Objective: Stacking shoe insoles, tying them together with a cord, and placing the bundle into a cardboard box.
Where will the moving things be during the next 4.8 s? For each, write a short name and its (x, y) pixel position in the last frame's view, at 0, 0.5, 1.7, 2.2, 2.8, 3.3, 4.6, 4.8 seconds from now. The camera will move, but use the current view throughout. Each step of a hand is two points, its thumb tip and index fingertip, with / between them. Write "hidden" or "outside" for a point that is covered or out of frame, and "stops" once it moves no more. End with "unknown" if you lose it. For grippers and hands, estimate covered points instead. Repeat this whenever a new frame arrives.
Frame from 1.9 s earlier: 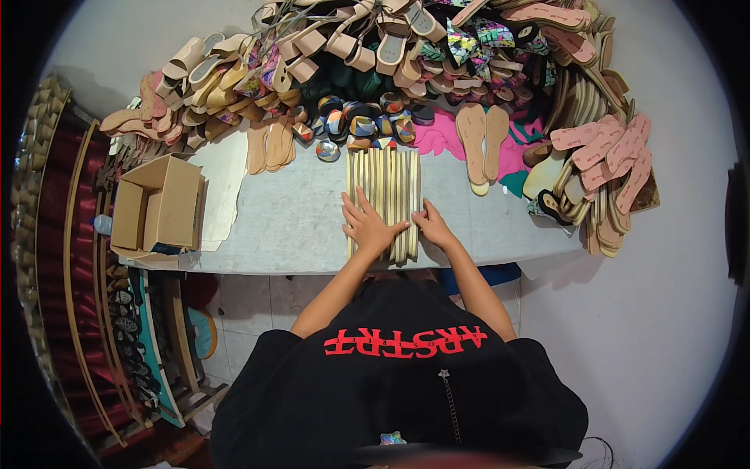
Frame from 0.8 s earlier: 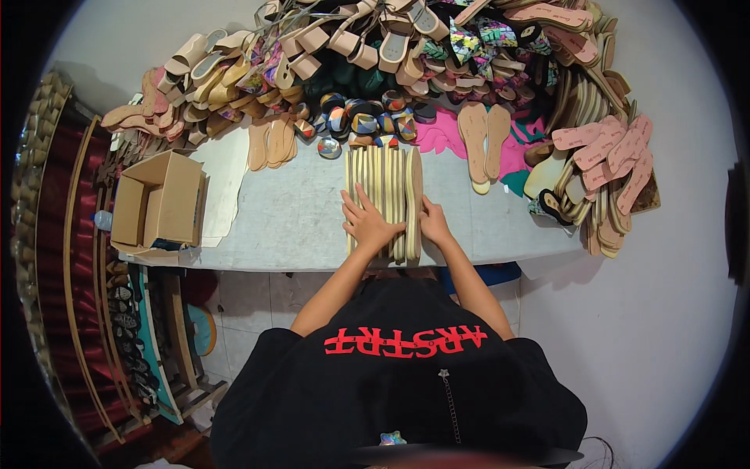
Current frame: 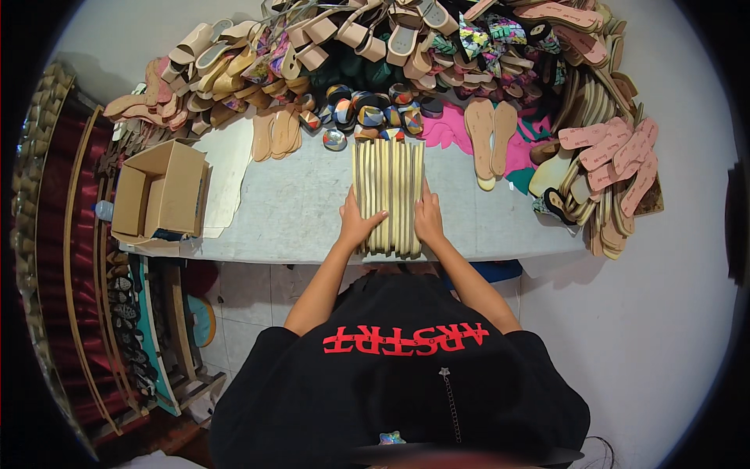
large stack of cream and tan insoles: (389, 196) (391, 192) (401, 186) (408, 179) (389, 187) hidden hidden (406, 172)
small bunch of tan and cream insoles: (490, 138) (490, 138) (490, 138) (501, 127) (488, 125) stops
left hand: (385, 214)/(359, 183) (382, 188)/(355, 167) (429, 194)/(363, 174) (436, 189)/(372, 167) (420, 200)/(354, 176) unknown
right hand: (418, 201)/(426, 181) (422, 182)/(427, 163) (431, 211)/(432, 190) (497, 143)/(511, 133) (493, 151)/(508, 132) (494, 143)/(511, 127) (502, 143)/(516, 137) (494, 142)/(515, 131)

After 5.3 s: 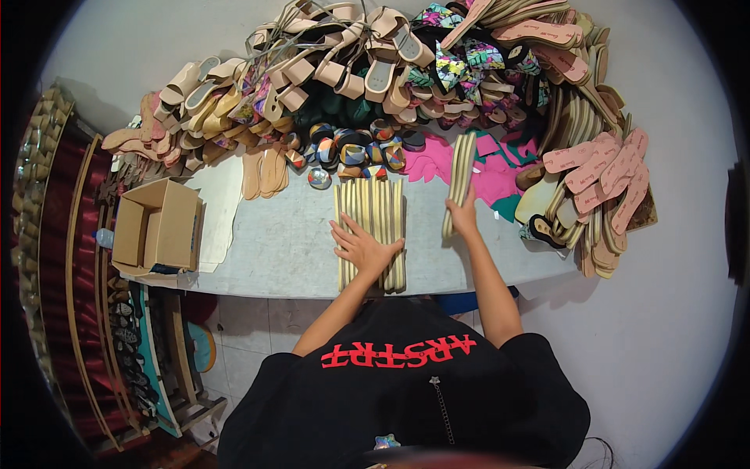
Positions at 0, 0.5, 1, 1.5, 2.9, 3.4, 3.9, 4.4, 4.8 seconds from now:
large stack of cream and tan insoles: (370, 232) (373, 241) (368, 247) (371, 231) (370, 251) (365, 246) (366, 246) (364, 247) (358, 247)
small bunch of tan and cream insoles: (459, 184) (406, 241) hidden hidden hidden hidden hidden hidden hidden
left hand: (398, 243)/(340, 220) (378, 247)/(339, 221) (351, 255)/(338, 240) (351, 258)/(332, 232) (351, 255)/(342, 255) (332, 240)/(317, 241) (329, 239)/(316, 238) (327, 240)/(313, 238) (330, 246)/(324, 241)
right hand: (446, 203)/(469, 187) (401, 259)/(414, 230) (379, 254)/(403, 245) (387, 252)/(401, 228) (382, 265)/(395, 246) (394, 238)/(409, 235) (394, 237)/(407, 229) (390, 238)/(411, 228) (361, 253)/(406, 224)

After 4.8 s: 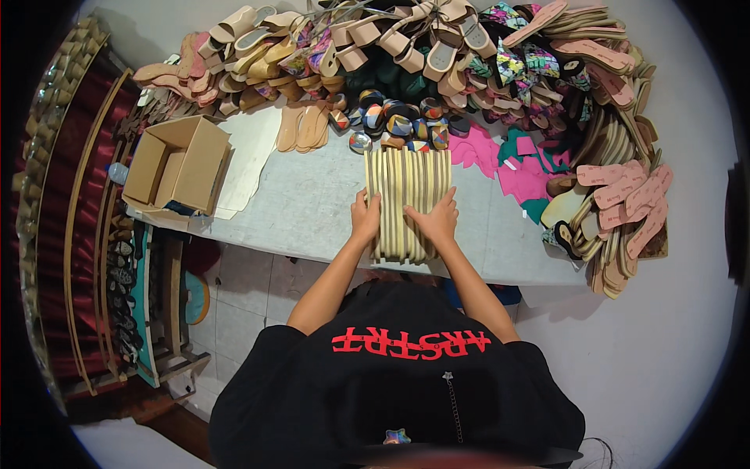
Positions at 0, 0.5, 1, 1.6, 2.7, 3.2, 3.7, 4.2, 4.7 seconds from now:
large stack of cream and tan insoles: (407, 203) (408, 200) (410, 188) (443, 184) (429, 186) (418, 206) (393, 178) stops
left hand: (379, 197)/(370, 192) (379, 216)/(372, 201) (387, 193)/(377, 171) (432, 190)/(435, 163) (403, 163)/(394, 159) (365, 206)/(372, 202) (297, 188)/(310, 185) (260, 38)/(264, 33) outside/(226, 0)
right hand: (410, 209)/(458, 189) (420, 206)/(457, 167) (422, 192)/(457, 177) (440, 196)/(435, 201) (447, 166)/(477, 151) (377, 218)/(403, 170) (260, 237)/(282, 193) (210, 170)/(222, 142) (209, 178)/(217, 152)

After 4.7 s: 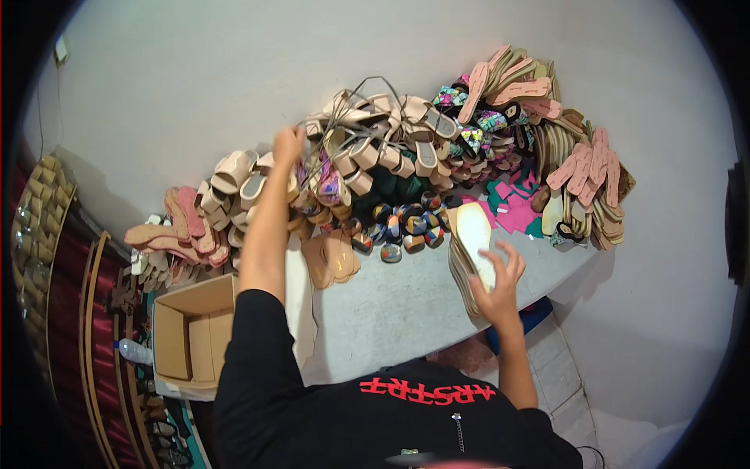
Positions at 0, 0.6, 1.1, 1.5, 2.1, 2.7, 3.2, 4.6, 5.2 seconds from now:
large stack of cream and tan insoles: (472, 254) (472, 254) (472, 254) (472, 254) (472, 254) (472, 254) (472, 254) (503, 234) (504, 240)
grey cord: (309, 138) (396, 145) (413, 149) (421, 208) (382, 273) (372, 271) (376, 271) (397, 267) (397, 267)
left hand: (306, 126)/(303, 131) (355, 183)/(350, 195) (284, 194)/(286, 206) (300, 246)/(300, 256) (300, 321)/(304, 322) (306, 317)/(296, 304) (408, 310)/(412, 299) (509, 229)/(495, 240) (510, 237)/(498, 247)
right hand: (475, 276)/(485, 251) (429, 171)/(423, 185) (541, 141)/(535, 149) (536, 185)/(532, 194) (412, 265)/(412, 269) (420, 306)/(424, 294) (435, 306)/(438, 298) (513, 226)/(498, 243) (520, 230)/(495, 241)

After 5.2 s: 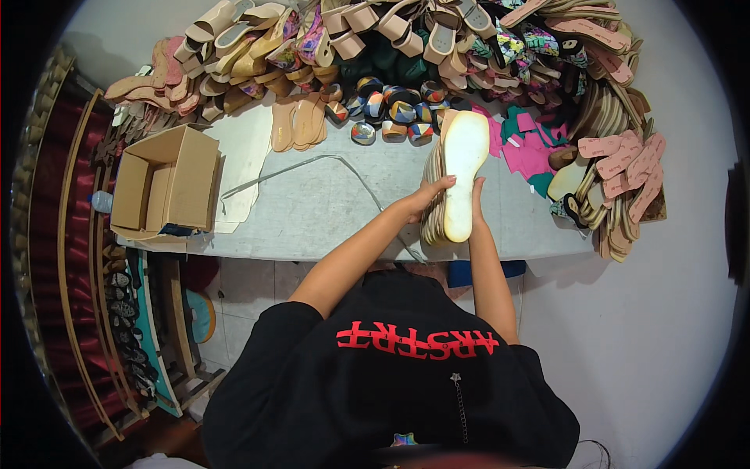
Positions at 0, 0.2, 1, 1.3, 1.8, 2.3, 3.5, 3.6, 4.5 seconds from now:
large stack of cream and tan insoles: (457, 178) (445, 175) (411, 171) (402, 173) (345, 149) (310, 151) (332, 181) (334, 183) (349, 192)
left hand: (455, 179)/(446, 183) (443, 172)/(429, 170) (386, 164)/(385, 137) (373, 155)/(372, 144) (316, 153)/(318, 136) (282, 153)/(286, 137) (309, 187)/(296, 179) (310, 188)/(293, 179) (326, 199)/(302, 182)
right hand: (483, 176)/(446, 174) (469, 168)/(437, 165) (443, 171)/(424, 182) (431, 177)/(430, 185) (364, 158)/(369, 163) (321, 161)/(328, 166) (350, 181)/(362, 185) (352, 183)/(364, 186) (372, 187)/(402, 186)

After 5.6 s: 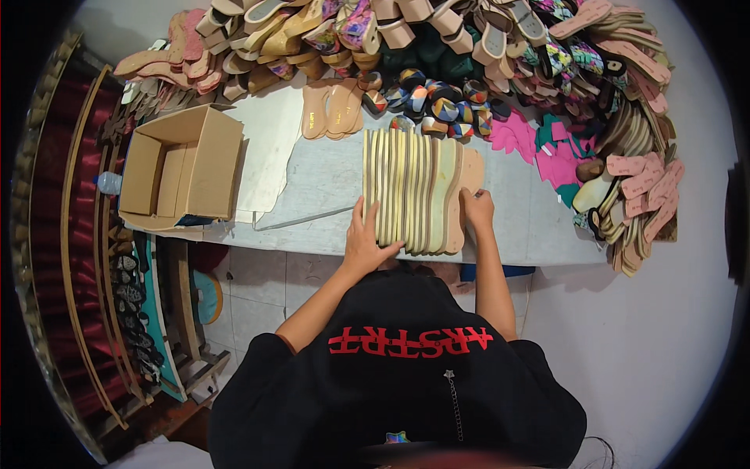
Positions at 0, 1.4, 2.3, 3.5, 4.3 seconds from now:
grey cord: (322, 216) (357, 220) (435, 182) (359, 219) (366, 217)
right hand: (465, 190)/(479, 193) (484, 234)/(487, 229) (438, 179)/(429, 188) (421, 221)/(421, 218) (419, 222)/(420, 226)

